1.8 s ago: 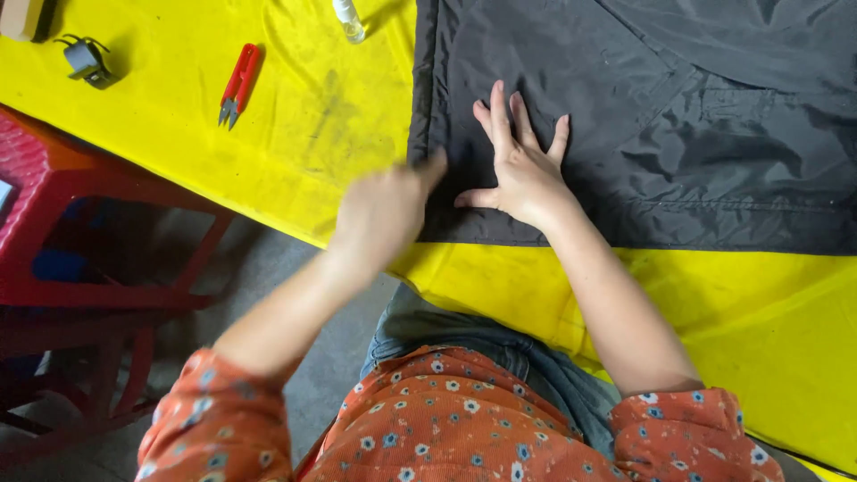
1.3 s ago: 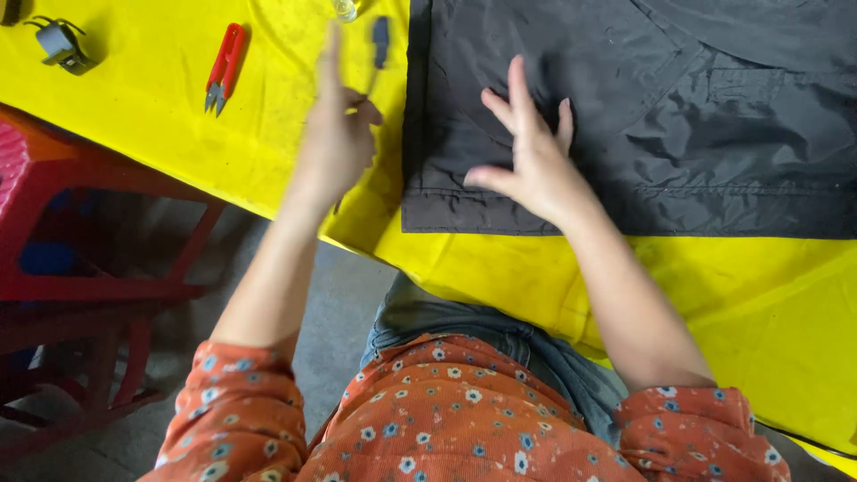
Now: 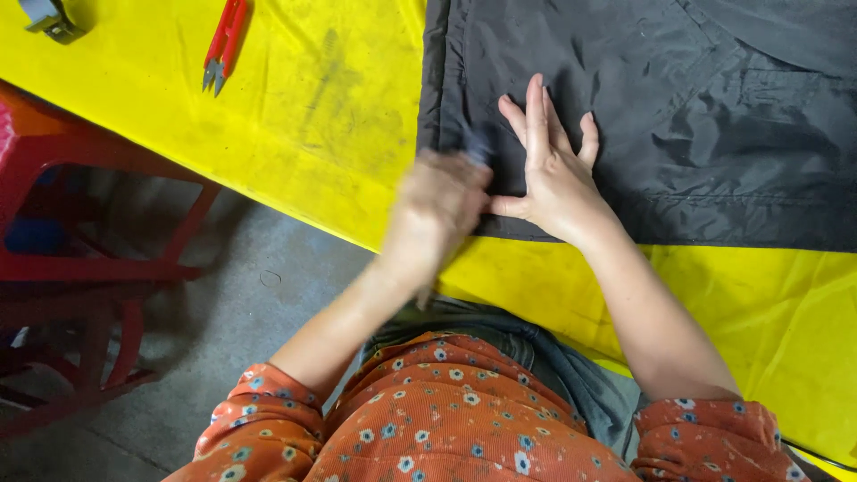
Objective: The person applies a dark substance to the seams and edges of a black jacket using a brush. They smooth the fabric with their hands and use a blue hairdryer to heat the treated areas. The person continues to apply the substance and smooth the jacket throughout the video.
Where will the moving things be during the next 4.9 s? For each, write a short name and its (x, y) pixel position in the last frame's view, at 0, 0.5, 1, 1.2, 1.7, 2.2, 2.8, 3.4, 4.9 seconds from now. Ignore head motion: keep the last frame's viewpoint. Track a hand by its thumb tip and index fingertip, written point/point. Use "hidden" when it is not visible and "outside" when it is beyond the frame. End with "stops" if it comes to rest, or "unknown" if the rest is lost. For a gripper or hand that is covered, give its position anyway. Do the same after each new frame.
wooden stick brush with dark cloth tip: (450, 218) (443, 195) (453, 226) (421, 171) (466, 214) (423, 241) (310, 247) (393, 257) (308, 157)
left hand: (490, 197)/(483, 193) (460, 173)/(466, 150) (474, 195)/(481, 201) (429, 146)/(438, 127) (499, 184)/(502, 165) (437, 214)/(451, 203) (336, 216)/(351, 198) (418, 225)/(416, 208) (316, 129)/(347, 131)
right hand: (488, 211)/(537, 85) (478, 213)/(540, 89) (485, 212)/(539, 85) (478, 215)/(540, 88) (485, 214)/(544, 89) (479, 228)/(540, 91) (491, 222)/(541, 82) (426, 218)/(418, 129) (541, 149)/(548, 106)

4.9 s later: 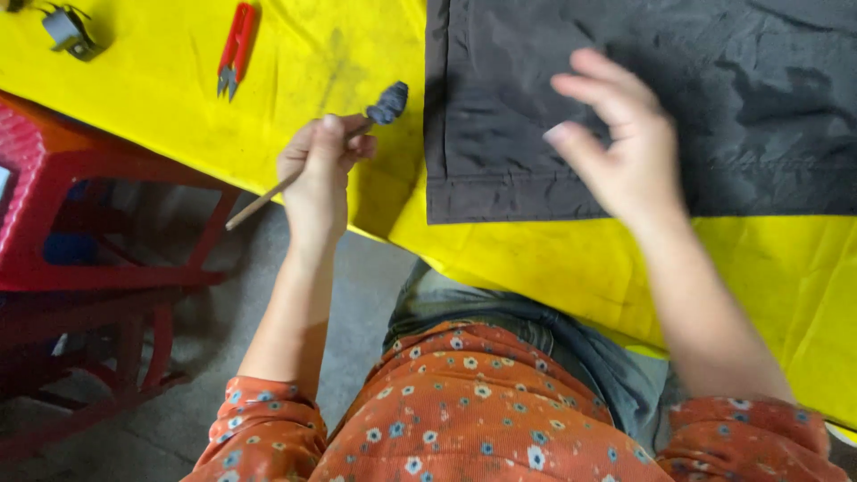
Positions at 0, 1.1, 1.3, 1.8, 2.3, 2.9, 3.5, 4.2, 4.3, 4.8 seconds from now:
wooden stick brush with dark cloth tip: (324, 150) (404, 253) (374, 224) (357, 204) (355, 202) (373, 205) (477, 209) (595, 22) (605, 1) outside
black jacket: (645, 102) (645, 102) (645, 102) (645, 102) (645, 102) (645, 102) (645, 102) (770, 56) (777, 45) (732, 70)
left hand: (331, 121)/(361, 123) (432, 224)/(439, 226) (392, 194)/(409, 203) (315, 174)/(362, 181) (313, 181)/(350, 178) (350, 188)/(368, 180) (480, 199)/(498, 173) (618, 47)/(646, 13) (626, 25)/outside outside
right hand: (555, 127)/(560, 82) (540, 232)/(531, 160) (596, 182)/(598, 147) (740, 119)/(733, 102) (740, 126)/(730, 101) (718, 126)/(720, 105) (701, 132)/(712, 104) (757, 81)/(838, 43) (764, 73)/(849, 42) (760, 85)/(840, 64)

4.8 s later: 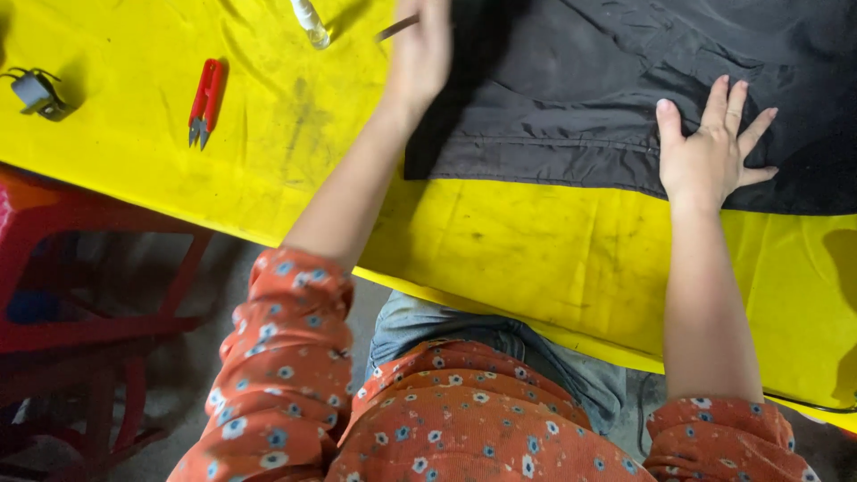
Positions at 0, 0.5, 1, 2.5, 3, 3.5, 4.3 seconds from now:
wooden stick brush with dark cloth tip: (435, 11) (273, 118) (287, 106) stops
small clear spray bottle: (311, 23) (311, 23) (311, 23) (437, 165) (451, 160) (377, 138) (498, 164)
black jacket: (640, 91) (628, 94) (614, 81) (614, 103) stops
left hand: outside/(426, 15) (273, 125)/(285, 113) (298, 49)/outside (436, 179)/(454, 148) (453, 176)/(471, 135) (383, 151)/(386, 110) (499, 179)/(519, 144)
right hand: (665, 102)/(727, 81) (610, 72)/(596, 54) (468, 61)/(493, 2) (521, 173)/(514, 126) (521, 174)/(512, 127) (524, 169)/(515, 128) (621, 102)/(608, 81)

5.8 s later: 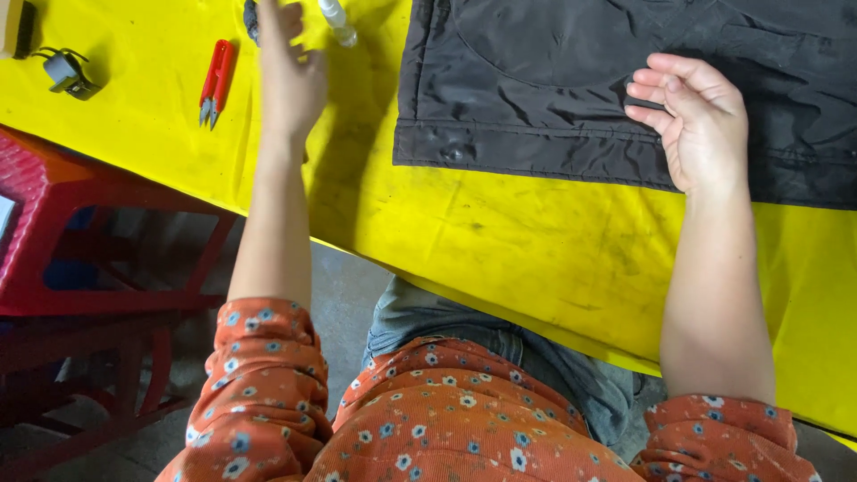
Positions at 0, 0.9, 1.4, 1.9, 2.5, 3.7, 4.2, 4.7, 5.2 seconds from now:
wooden stick brush with dark cloth tip: (276, 80) (448, 215) (492, 213) (449, 205) (582, 230) (498, 176) (546, 179) (545, 174) (535, 185)
left hand: (307, 61)/outside (470, 216)/(475, 201) (527, 218)/(521, 202) (474, 192)/(464, 189) (606, 243)/(612, 229) (525, 185)/(553, 160) (556, 177)/(601, 162) (565, 178)/(609, 160) (558, 195)/(591, 170)
right hand: (667, 77)/(652, 62) (504, 190)/(515, 87) (512, 184)/(521, 80) (595, 176)/(591, 113) (640, 165)/(607, 108) (634, 186)/(614, 134) (634, 187)/(612, 135) (629, 194)/(613, 130) (631, 198)/(616, 132)

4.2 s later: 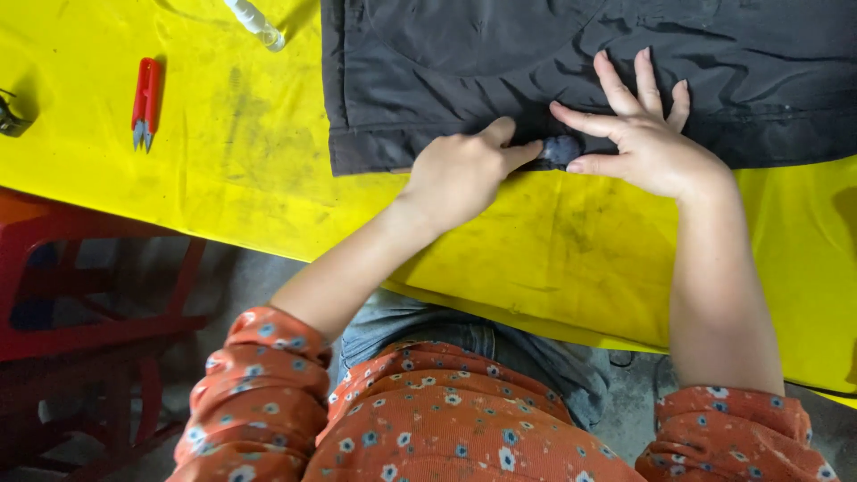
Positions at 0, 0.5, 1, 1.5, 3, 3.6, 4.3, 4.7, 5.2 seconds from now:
wooden stick brush with dark cloth tip: (489, 166) (488, 161) (480, 174) (345, 214) (459, 136) (296, 224) (366, 190) (400, 176) (332, 149)
black jacket: (592, 82) (592, 82) (592, 82) (592, 82) (607, 52) (580, 61) (580, 68) stops
left hand: (496, 163)/(540, 143) (506, 163)/(548, 141) (503, 181)/(532, 152) (341, 223)/(363, 163) (473, 136)/(489, 94) (290, 211)/(313, 203) (383, 159)/(384, 134) (424, 152)/(426, 123) (349, 111)/(356, 96)
right hand: (578, 164)/(552, 114) (574, 172)/(552, 109) (576, 176)/(555, 110) (577, 172)/(557, 105) (581, 155)/(565, 108) (601, 124)/(579, 95) (440, 147)/(448, 61) (443, 152)/(454, 56) (442, 154)/(455, 56)

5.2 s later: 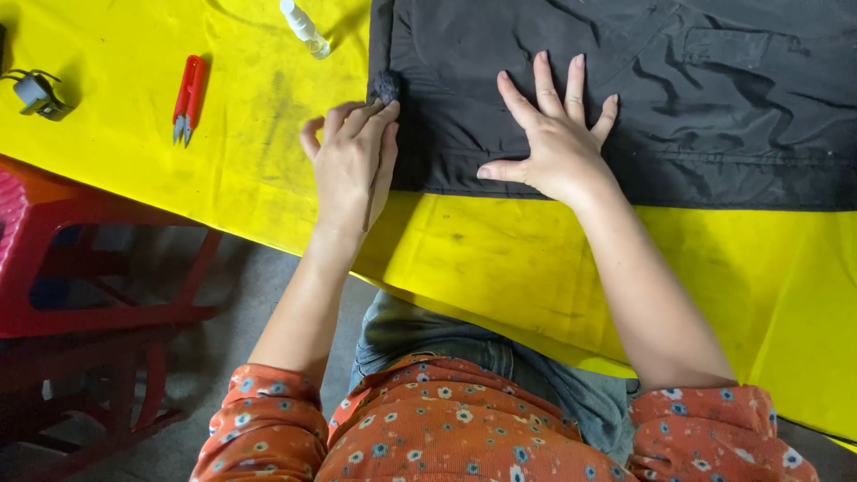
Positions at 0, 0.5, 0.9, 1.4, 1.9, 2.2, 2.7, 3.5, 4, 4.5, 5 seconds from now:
wooden stick brush with dark cloth tip: (374, 158) (440, 200) (442, 215) (434, 190) (380, 154) (431, 185) (390, 149) (396, 232) (456, 261) (448, 259) (444, 265)
left hand: (395, 123)/(402, 109) (469, 146)/(469, 142) (473, 184)/(473, 179) (452, 166)/(457, 149) (403, 123)/(407, 108) (457, 162)/(466, 140) (405, 116)/(410, 100) (413, 209)/(421, 193) (459, 231)/(468, 218) (461, 233)/(464, 218) (462, 245)/(467, 236)

